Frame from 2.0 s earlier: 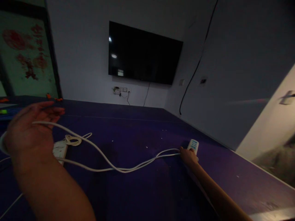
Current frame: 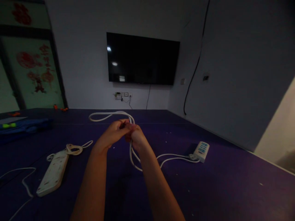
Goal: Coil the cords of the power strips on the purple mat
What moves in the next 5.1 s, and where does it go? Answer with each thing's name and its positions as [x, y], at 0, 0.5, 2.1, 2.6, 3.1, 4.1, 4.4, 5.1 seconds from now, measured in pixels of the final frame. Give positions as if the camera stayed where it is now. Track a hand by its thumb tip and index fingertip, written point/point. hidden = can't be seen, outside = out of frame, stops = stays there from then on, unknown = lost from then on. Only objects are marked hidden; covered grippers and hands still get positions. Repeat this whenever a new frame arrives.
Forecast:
white power strip with blue sockets and cord: [201, 151] [200, 151] [191, 152] stops
left hand: [135, 127]/[133, 129] [116, 114]/[117, 114] [138, 159]/[138, 158] [140, 144]/[141, 142] [143, 143]/[148, 140] [136, 133]/[138, 133] [135, 135]/[137, 136] [139, 134]/[142, 133]
right hand: [124, 118]/[127, 128] [111, 143]/[116, 148] [136, 128]/[135, 127] [139, 140]/[137, 142] unknown

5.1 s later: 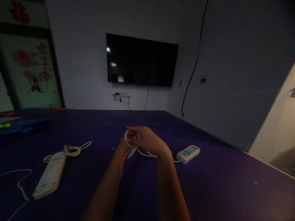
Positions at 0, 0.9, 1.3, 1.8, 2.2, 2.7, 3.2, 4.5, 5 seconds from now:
left hand: [138, 134]/[141, 134] [131, 130]/[134, 123] [128, 128]/[131, 120] [132, 132]/[132, 120] [132, 131]/[132, 123] [129, 123]/[125, 115] [113, 117]/[106, 112] [121, 115]/[118, 119] [109, 108]/[106, 117]
right hand: [127, 141]/[123, 136] [135, 140]/[140, 134] [133, 133]/[139, 134] [135, 130]/[139, 129] [133, 135]/[130, 127] [127, 134]/[130, 129] [130, 135]/[133, 140] [131, 137]/[139, 138] [129, 140]/[136, 141]

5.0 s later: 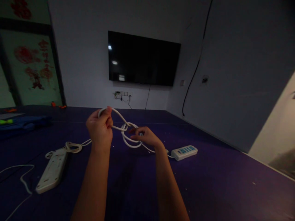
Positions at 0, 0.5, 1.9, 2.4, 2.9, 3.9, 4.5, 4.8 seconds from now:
white power strip with blue sockets and cord: [185, 152] [173, 156] [170, 155] [171, 155] [172, 156] [173, 156] [174, 154] [175, 152]
left hand: [111, 106]/[108, 114] [97, 103]/[91, 113] [108, 109]/[105, 112] [94, 106]/[88, 112] unknown
right hand: [130, 138]/[137, 139] [115, 135]/[116, 133] [110, 152]/[108, 147] [111, 151]/[110, 146] [115, 145]/[114, 140] [122, 161]/[118, 152] [133, 144]/[136, 145] [141, 130]/[143, 133]

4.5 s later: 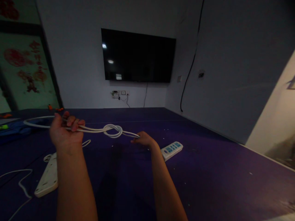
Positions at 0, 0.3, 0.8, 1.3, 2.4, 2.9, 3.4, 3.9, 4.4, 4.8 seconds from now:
white power strip with blue sockets and cord: [171, 150] [172, 148] [176, 149] [176, 156] [157, 158] [145, 155] [140, 156] [140, 156] [139, 155] [138, 156]
left hand: [53, 116]/[67, 115] [63, 111]/[72, 114] [119, 122]/[117, 120] [145, 147]/[142, 146] [141, 123]/[140, 127] [144, 122]/[140, 123] unknown
right hand: [131, 143]/[134, 143] [139, 128]/[140, 131] [143, 117]/[149, 127] [139, 119]/[140, 130] [146, 128]/[144, 111] [144, 114]/[142, 111] [132, 124]/[127, 120] [133, 120]/[133, 110] [135, 118]/[134, 115] [136, 118]/[136, 123]

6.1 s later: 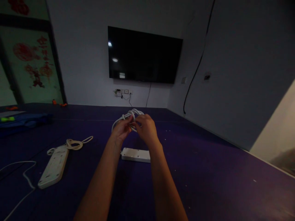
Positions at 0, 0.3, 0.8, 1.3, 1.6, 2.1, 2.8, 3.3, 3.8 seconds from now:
white power strip with blue sockets and cord: [138, 155] [137, 157] [138, 156] [138, 156] [135, 155] [134, 161] [133, 158] [135, 154] [134, 153]
left hand: [134, 116]/[132, 116] [130, 111]/[131, 118] [130, 116]/[129, 115] [134, 120]/[130, 114] [132, 120]/[126, 115] [133, 117]/[125, 113] [138, 124]/[134, 116] [124, 115]/[131, 117] unknown
right hand: [134, 123]/[134, 126] [135, 123]/[132, 126] [134, 121]/[141, 106] [137, 118]/[135, 117] [136, 118]/[134, 117] [143, 113]/[137, 115] [138, 120]/[138, 122] [151, 116]/[149, 117] [156, 114]/[154, 116]

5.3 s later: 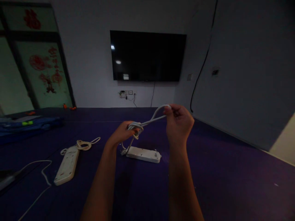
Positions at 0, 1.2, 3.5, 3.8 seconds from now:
white power strip with blue sockets and cord: [143, 155] [147, 155] [85, 164] [82, 167]
left hand: [139, 131]/[141, 131] [135, 121]/[136, 122] [54, 130]/[54, 129] [107, 119]/[111, 121]
right hand: [167, 106]/[166, 109] [163, 108]/[162, 99] [94, 148]/[98, 149] [133, 149]/[132, 157]

